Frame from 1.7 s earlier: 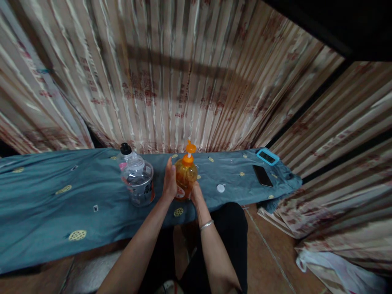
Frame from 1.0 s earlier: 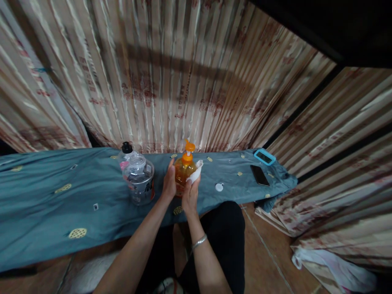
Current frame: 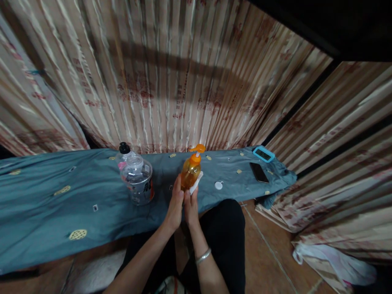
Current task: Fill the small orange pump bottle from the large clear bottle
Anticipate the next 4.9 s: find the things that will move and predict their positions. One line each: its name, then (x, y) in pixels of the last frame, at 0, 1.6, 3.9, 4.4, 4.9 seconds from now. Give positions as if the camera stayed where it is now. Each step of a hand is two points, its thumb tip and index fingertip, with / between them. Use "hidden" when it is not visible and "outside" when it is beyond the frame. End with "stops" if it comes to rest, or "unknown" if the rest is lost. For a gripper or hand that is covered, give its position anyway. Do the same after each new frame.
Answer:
orange pump bottle: (191, 171) (194, 167) (195, 168) (192, 169) (184, 166)
white tissue: (197, 182) (192, 169) (196, 178) (200, 180) hidden
left hand: (180, 189)/(181, 176) (192, 179)/(186, 170) (188, 179)/(186, 172) (196, 182)/(185, 170) (191, 175)/(182, 166)
right hand: (184, 187)/(189, 178) (190, 181)/(198, 165) (187, 191)/(189, 176) (192, 174)/(195, 170) unknown

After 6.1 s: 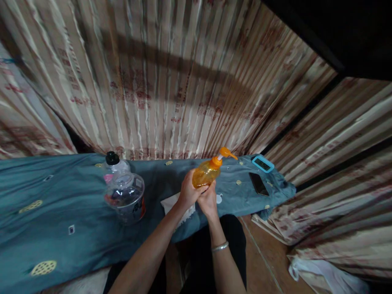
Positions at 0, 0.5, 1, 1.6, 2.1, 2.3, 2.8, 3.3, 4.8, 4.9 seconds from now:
orange pump bottle: (208, 172) (207, 162) stops
white tissue: (176, 206) (176, 206) (182, 207) (173, 215) (173, 211) (173, 213) (177, 219) stops
small clear bottle with pink label: (115, 171) (115, 171) (115, 171) (115, 171) (115, 171) (115, 171) (115, 171) (116, 176) (177, 195) (176, 196)
black bottle cap: (112, 158) (112, 158) (112, 158) (112, 158) (112, 158) (112, 158) (112, 158) (110, 160) (178, 183) (178, 183)
left hand: (205, 186)/(199, 171) (191, 192)/(187, 176) (172, 209)/(177, 198) (158, 230)/(163, 215) (127, 223)/(106, 205) (134, 214)/(111, 196) (142, 213)/(117, 194) (143, 214)/(120, 195) (185, 199)/(165, 176) (185, 199)/(167, 177)
right hand: (197, 183)/(202, 177) (202, 169)/(207, 165) (199, 174)/(205, 167) (172, 206)/(173, 199) (172, 199)/(175, 189) (173, 200)/(176, 193) (157, 178)/(159, 170) (110, 162)/(111, 158) (167, 199)/(177, 176) (167, 194)/(178, 176)

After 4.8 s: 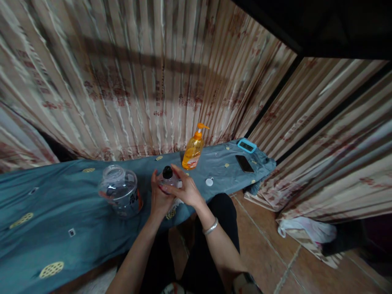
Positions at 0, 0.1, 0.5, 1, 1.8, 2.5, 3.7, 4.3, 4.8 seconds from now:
black bottle cap: (167, 172) (167, 173) (166, 173) (166, 173) (165, 174) (165, 174) (170, 166) (195, 181) (195, 184)
right hand: (160, 188)/(167, 168) (159, 185)/(167, 167) (161, 176)/(164, 171) (162, 177)/(167, 170) (159, 179)/(168, 170) (162, 178)/(164, 168) (168, 170)/(168, 160) (190, 178)/(193, 172) (190, 184)/(194, 175)

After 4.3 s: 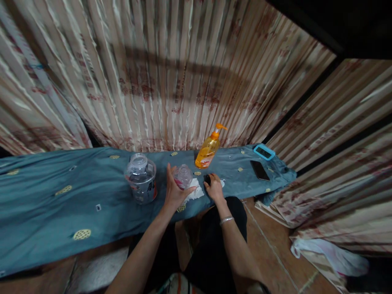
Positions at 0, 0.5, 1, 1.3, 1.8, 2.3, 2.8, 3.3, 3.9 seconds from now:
large clear bottle with orange and black label: (142, 180) (142, 180) (142, 180) (142, 176) (149, 203) (206, 218) (223, 202) (216, 197) (217, 201)
left hand: (195, 186)/(170, 162) (196, 188)/(168, 163) (142, 204)/(119, 189) (155, 185)/(132, 170) (163, 215)/(151, 199) (214, 246)/(199, 200) (184, 192)/(162, 165) (191, 185)/(176, 164) (193, 182)/(183, 166)
right hand: (202, 176)/(206, 170) (202, 181)/(206, 173) (204, 208)/(201, 207) (181, 224)/(179, 226) (179, 228)/(173, 224) (219, 229)/(205, 228) (240, 217)/(227, 208) (235, 209)/(228, 205) (238, 211)/(233, 210)

